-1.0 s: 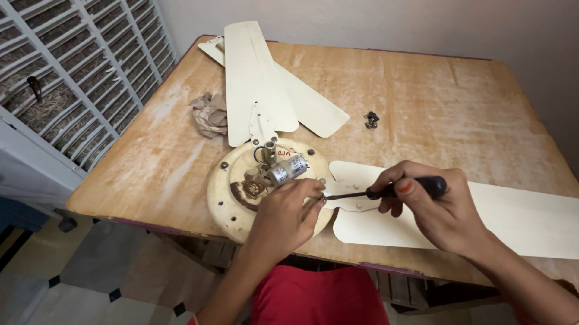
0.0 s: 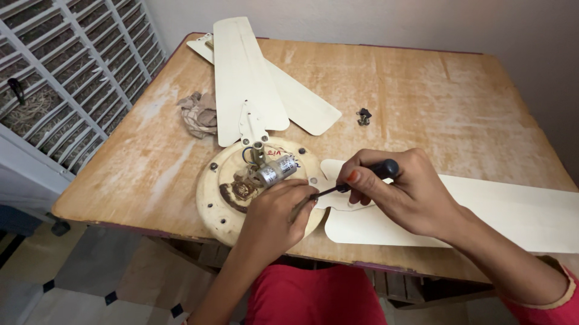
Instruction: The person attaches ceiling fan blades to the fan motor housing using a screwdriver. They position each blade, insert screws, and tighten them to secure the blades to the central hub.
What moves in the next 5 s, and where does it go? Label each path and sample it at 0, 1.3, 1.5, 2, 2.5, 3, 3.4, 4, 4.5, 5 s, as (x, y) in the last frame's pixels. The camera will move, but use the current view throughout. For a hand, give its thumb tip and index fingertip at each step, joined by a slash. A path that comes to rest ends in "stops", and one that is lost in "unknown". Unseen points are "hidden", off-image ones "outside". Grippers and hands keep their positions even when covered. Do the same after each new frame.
black-handled screwdriver: (356, 181) (336, 170) (336, 171) (330, 166) (325, 162) (326, 158) (319, 158) (324, 153) (331, 162) (330, 162)
left hand: (311, 204)/(313, 191) (309, 204)/(312, 190) (310, 205)/(312, 191) (315, 200)/(313, 195) (315, 199)/(311, 197) (315, 196)/(313, 189) (315, 197)/(314, 191) (316, 194)/(315, 185) (324, 187)/(319, 178) (318, 180)/(321, 175)
right hand: (350, 172)/(342, 183) (312, 160)/(326, 175) (307, 165)/(327, 176) (299, 159)/(332, 178) (335, 156)/(319, 136) (304, 158)/(344, 144) (303, 167)/(332, 140) (316, 145)/(344, 129) (306, 144)/(358, 155) (312, 148)/(333, 135)

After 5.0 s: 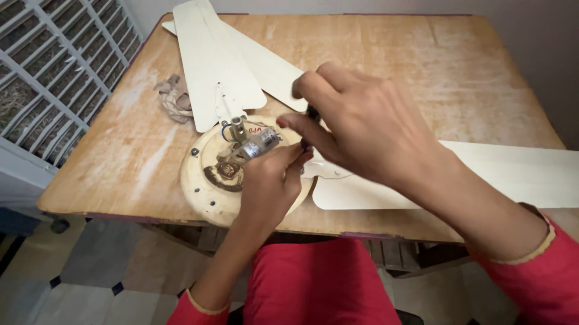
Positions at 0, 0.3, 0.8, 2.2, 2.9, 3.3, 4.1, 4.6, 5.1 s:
small metal screw: hidden (308, 169) (301, 169) (295, 167) hidden hidden (296, 168) stops
right hand: (288, 117)/(310, 102) (304, 124)/(307, 109) (289, 111)/(335, 100) (330, 114)/(289, 103) (280, 114)/(311, 97) (327, 112)/(304, 101) (289, 113)/(317, 94) (332, 117)/(300, 106) (334, 114)/(299, 100)

